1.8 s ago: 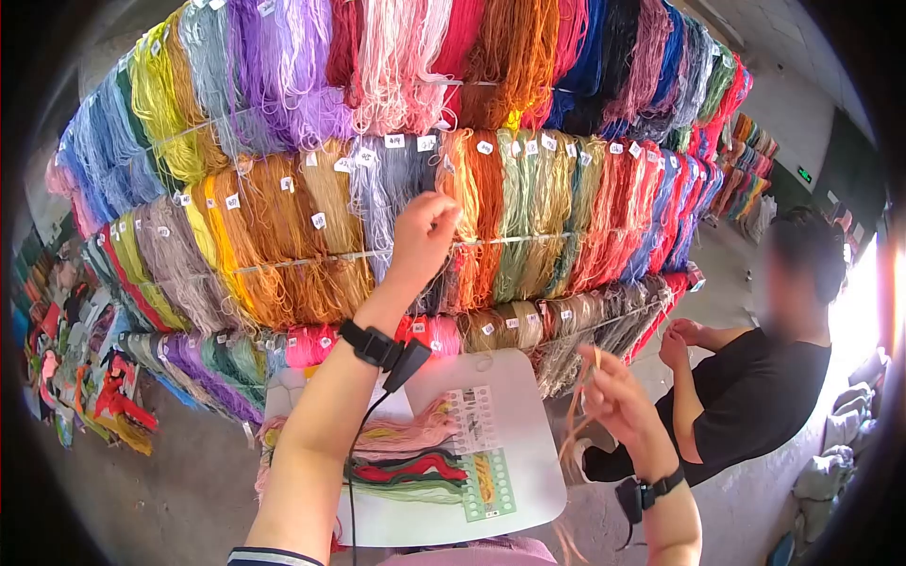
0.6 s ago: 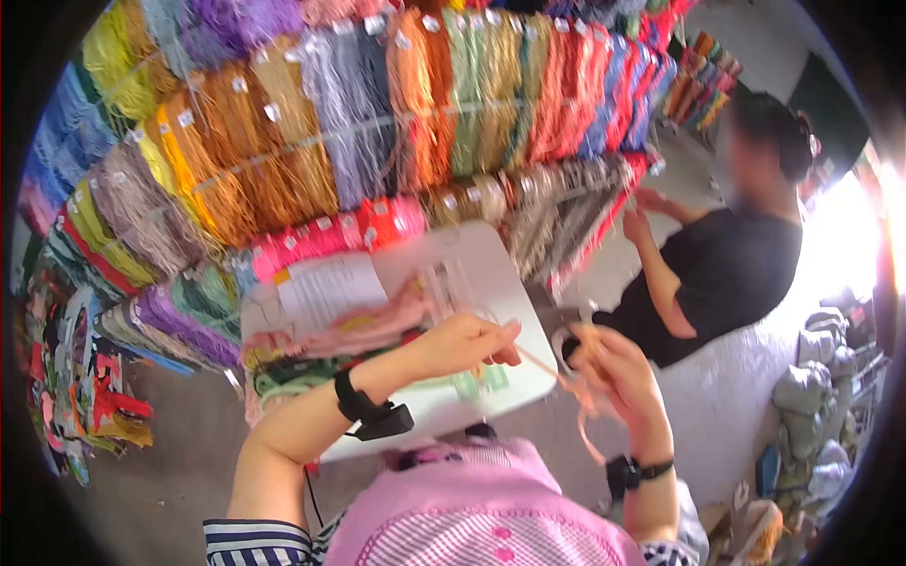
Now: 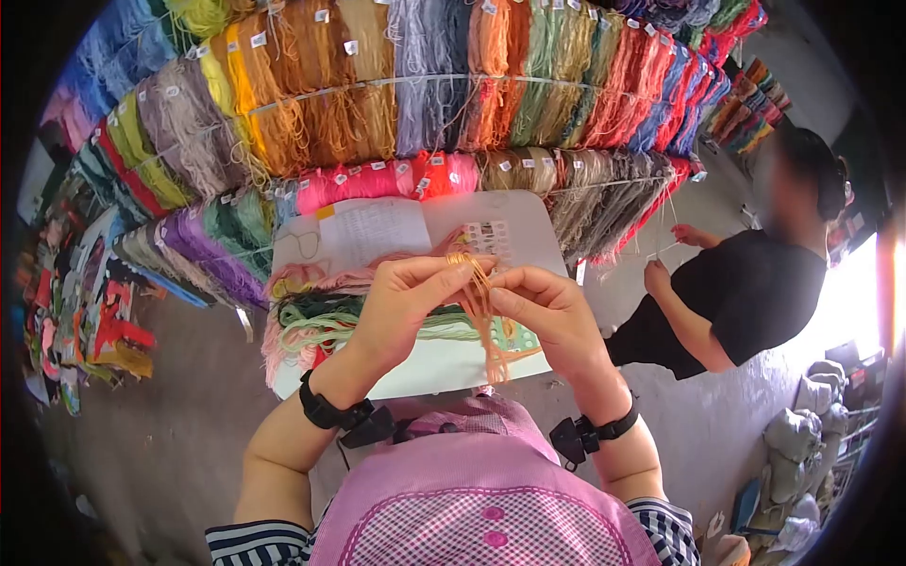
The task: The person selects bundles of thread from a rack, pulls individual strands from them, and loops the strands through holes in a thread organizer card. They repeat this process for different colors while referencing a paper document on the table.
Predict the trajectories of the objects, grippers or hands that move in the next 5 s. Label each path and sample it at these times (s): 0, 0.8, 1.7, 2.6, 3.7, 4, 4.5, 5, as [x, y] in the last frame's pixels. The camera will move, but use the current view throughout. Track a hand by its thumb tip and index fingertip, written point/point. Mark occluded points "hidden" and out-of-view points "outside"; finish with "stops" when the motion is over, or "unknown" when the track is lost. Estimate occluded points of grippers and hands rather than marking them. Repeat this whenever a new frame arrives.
orange thread bunch: [483, 304] [462, 311] [463, 293] [519, 303] [562, 293] [563, 294] [565, 295] [570, 272]
left hand: [464, 270]/[484, 263] [439, 275]/[465, 273] [436, 272]/[456, 257] [457, 178]/[463, 183] [508, 18]/[498, 26] [508, 23]/[488, 23] [517, 34]/[512, 40] [564, 321]/[569, 317]
right hand: [498, 295]/[485, 289] [486, 274]/[474, 276] [462, 281]/[450, 274] [553, 248]/[536, 249] [594, 261]/[589, 265] [594, 264]/[589, 267] [602, 261]/[591, 261] [613, 233]/[597, 239]

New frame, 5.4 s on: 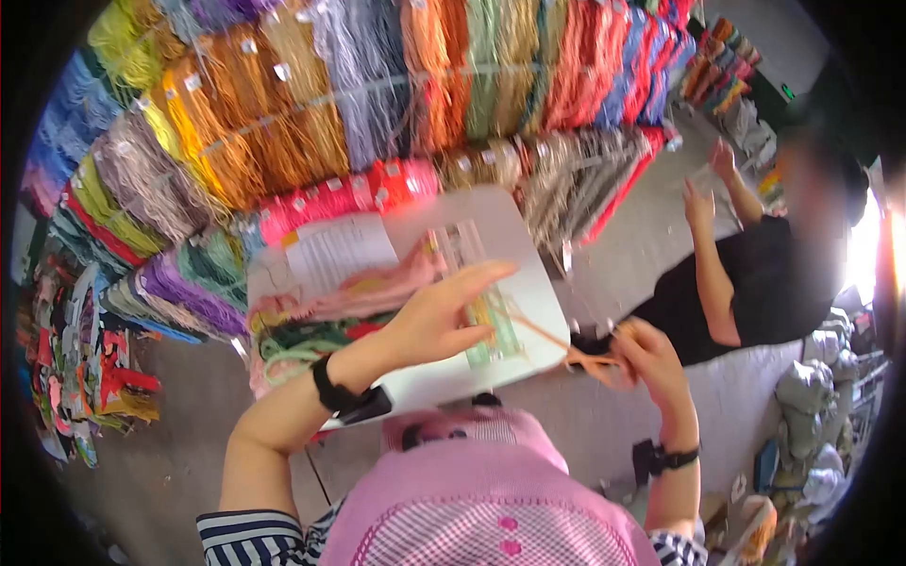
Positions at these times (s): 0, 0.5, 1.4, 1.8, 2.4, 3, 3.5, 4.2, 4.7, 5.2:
orange thread bunch: [583, 359] [533, 324] [482, 345] [478, 344] [464, 345] [438, 352] [363, 356] [363, 351] [357, 351] [405, 383]
thread organizer card with threads: [476, 290] [476, 290] [476, 290] [476, 290] [460, 285] [470, 288] [468, 288] [474, 278] [449, 268] [455, 290]
left hand: [489, 329]/[513, 273] [445, 321]/[446, 310] [463, 351]/[473, 348] [460, 341]/[464, 346] [416, 337]/[431, 337] [404, 363]/[408, 362] [416, 359]/[422, 347] [439, 353]/[438, 363] [431, 355]/[436, 365] [385, 330]/[385, 335]
right hand: [618, 336]/[620, 352] [660, 326]/[658, 330] [480, 346]/[483, 341] [469, 352]/[470, 344] [469, 357]/[474, 337] [465, 343]/[473, 340] [462, 360]/[471, 357] [501, 317]/[498, 305] [484, 307]/[479, 293] [480, 324]/[475, 291]

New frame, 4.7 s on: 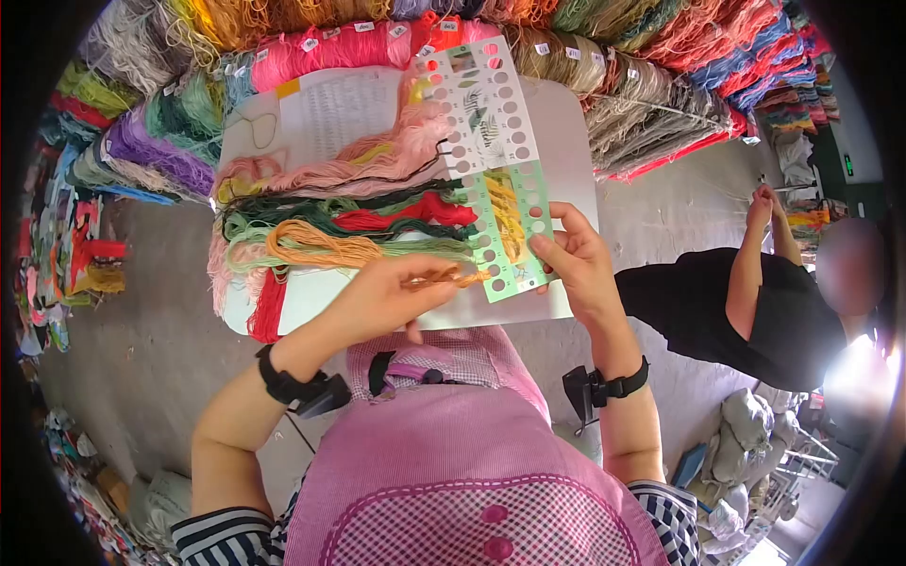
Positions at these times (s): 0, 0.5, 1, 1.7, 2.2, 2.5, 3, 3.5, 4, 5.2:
orange thread bunch: [347, 249] [403, 308] [528, 338] [655, 310] [656, 250] [513, 231] [438, 282] [433, 266] stops
thread organizer card with threads: [498, 168] [505, 203] [800, 198] [761, 149] [727, 116] [706, 98] [490, 179] stops
left hand: [450, 284]/[451, 294] [397, 239]/[394, 244] [291, 207]/[294, 182] [300, 228]/[289, 183] [301, 227]/[302, 187] [294, 223]/[304, 181] [311, 215]/[308, 173] [319, 204]/[313, 156] stops
right hand: [534, 238]/[531, 214] [529, 262]/[530, 212] [787, 266]/[791, 209] [865, 302]/[871, 274] [865, 271]/[871, 246] [720, 184]/[726, 145] [499, 223]/[522, 167] outside unknown

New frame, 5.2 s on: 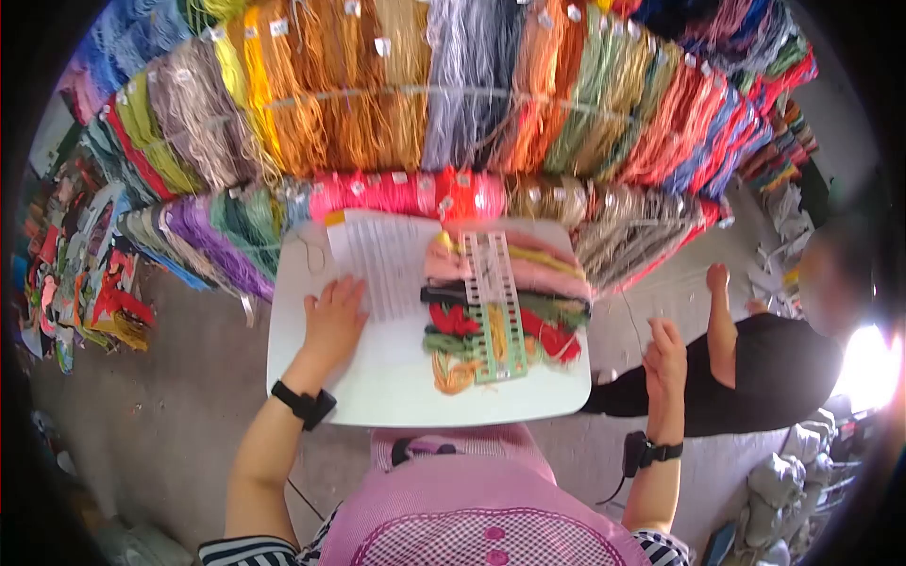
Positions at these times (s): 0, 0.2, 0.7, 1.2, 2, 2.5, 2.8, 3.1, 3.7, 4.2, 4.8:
orange thread bunch: [453, 375] [453, 375] [453, 375] [453, 375] [453, 375] [453, 375] [453, 375] [453, 375] [495, 309] [527, 273] [519, 266]
thread organizer card with threads: [493, 306] [493, 306] [493, 306] [495, 304] [494, 302] [492, 300] [491, 299] [484, 300] [546, 293] [583, 252] [489, 325]
dark gray thread strand: [634, 325] [643, 437] [508, 389] [489, 373] [498, 377] [357, 347] [363, 333] [368, 319] hidden hidden hidden
left hand: [361, 319]/[360, 284] [371, 313]/[374, 285] [479, 389]/[483, 393] [478, 381]/[485, 372] [492, 388]/[490, 386] [271, 316]/[271, 329] [250, 293]/[268, 281] [340, 321]/[334, 291] [359, 342]/[350, 287] [361, 342]/[351, 290] [477, 21]/[479, 6]
right hand: [654, 322]/[650, 323] [672, 430]/[671, 432] [558, 383]/[558, 373] [494, 385]/[497, 374] [483, 383]/[501, 346] [477, 384]/[488, 352] [476, 380]/[486, 348] [499, 303]/[472, 289] [588, 307]/[586, 284] [617, 272]/[617, 232] [501, 335]/[523, 310]

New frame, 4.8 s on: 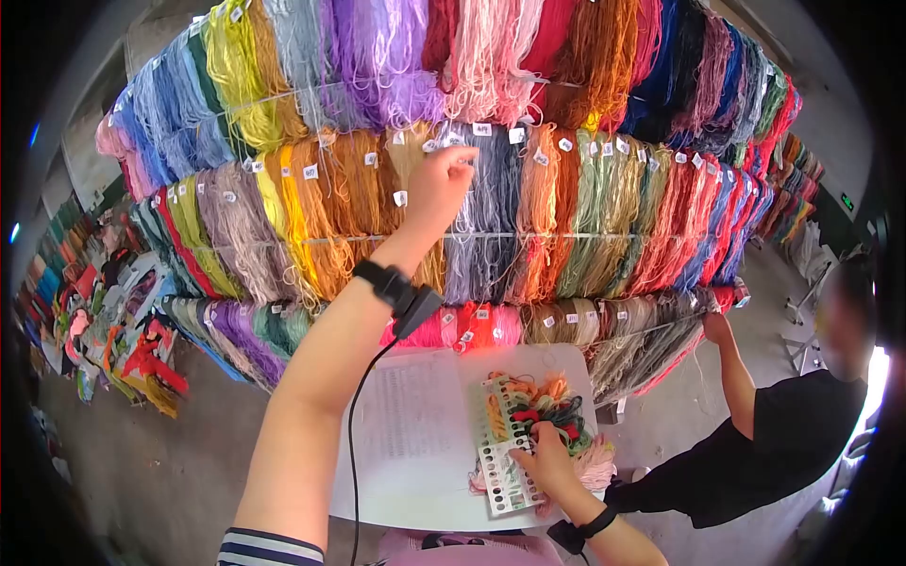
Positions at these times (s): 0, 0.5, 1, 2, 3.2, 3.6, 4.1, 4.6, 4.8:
thread organizer card with threads: [503, 444] [509, 446] [511, 450] [511, 448] [511, 463] [519, 472] stops
blue-gray thread strand: hidden hidden [501, 283] [540, 403] [502, 419] [394, 405] [431, 430] stops
left hand: [477, 173]/[478, 156] [463, 158]/[457, 157] [540, 345]/[531, 341] [479, 400]/[479, 396] [493, 426]/[497, 424] [293, 372]/[302, 381] [369, 436]/[371, 409] [380, 449]/[378, 433] [377, 451]/[384, 425]
right hand: [514, 453]/[536, 430] [552, 446]/[564, 427] [551, 406]/[549, 396] [617, 414]/[616, 405] [483, 435]/[496, 398] [490, 433]/[499, 401] [488, 438]/[490, 407] stops

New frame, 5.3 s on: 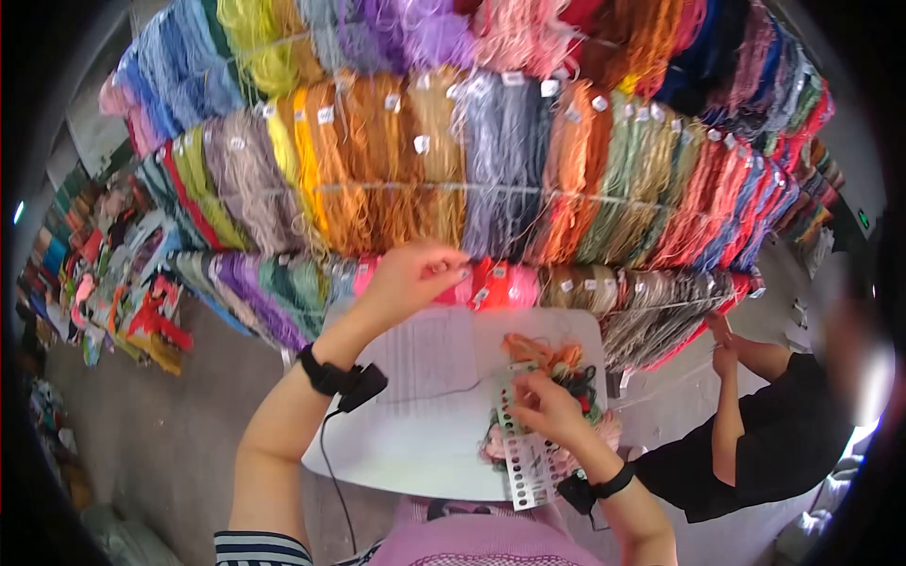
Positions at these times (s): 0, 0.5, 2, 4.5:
pale gray thread strand: hidden [469, 120] [654, 485] hidden
left hand: [457, 276]/[466, 257] [481, 121]/[474, 112] [397, 342]/[402, 334] [459, 422]/[456, 424]
right hand: [512, 414]/[516, 380] [554, 439]/[557, 421] [724, 498]/[720, 500] [476, 418]/[457, 398]

